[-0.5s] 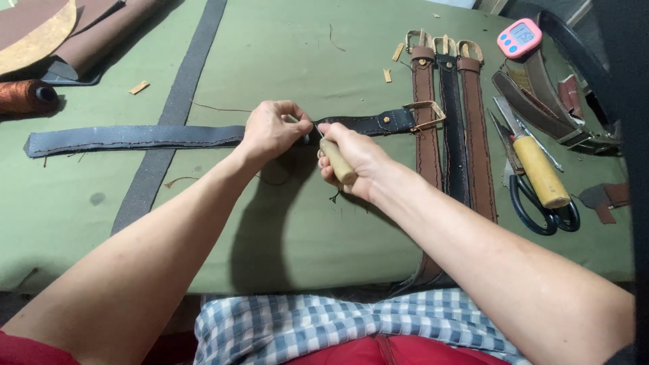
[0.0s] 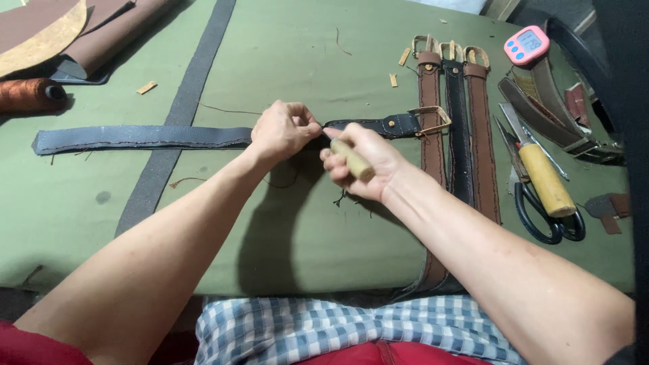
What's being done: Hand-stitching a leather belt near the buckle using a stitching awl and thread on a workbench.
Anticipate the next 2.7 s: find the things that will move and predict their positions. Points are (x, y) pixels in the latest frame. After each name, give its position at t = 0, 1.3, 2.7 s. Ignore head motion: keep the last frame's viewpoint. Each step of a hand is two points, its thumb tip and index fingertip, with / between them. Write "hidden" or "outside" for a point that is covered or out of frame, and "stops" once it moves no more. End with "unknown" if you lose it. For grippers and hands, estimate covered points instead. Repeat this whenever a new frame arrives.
wooden-handled stitching awl: (350, 158) (355, 174) (390, 154)
brown stitching thread: (284, 186) (274, 187) (327, 162)
right hand: (335, 136)/(327, 133) (332, 139)/(332, 131) (368, 124)/(377, 116)

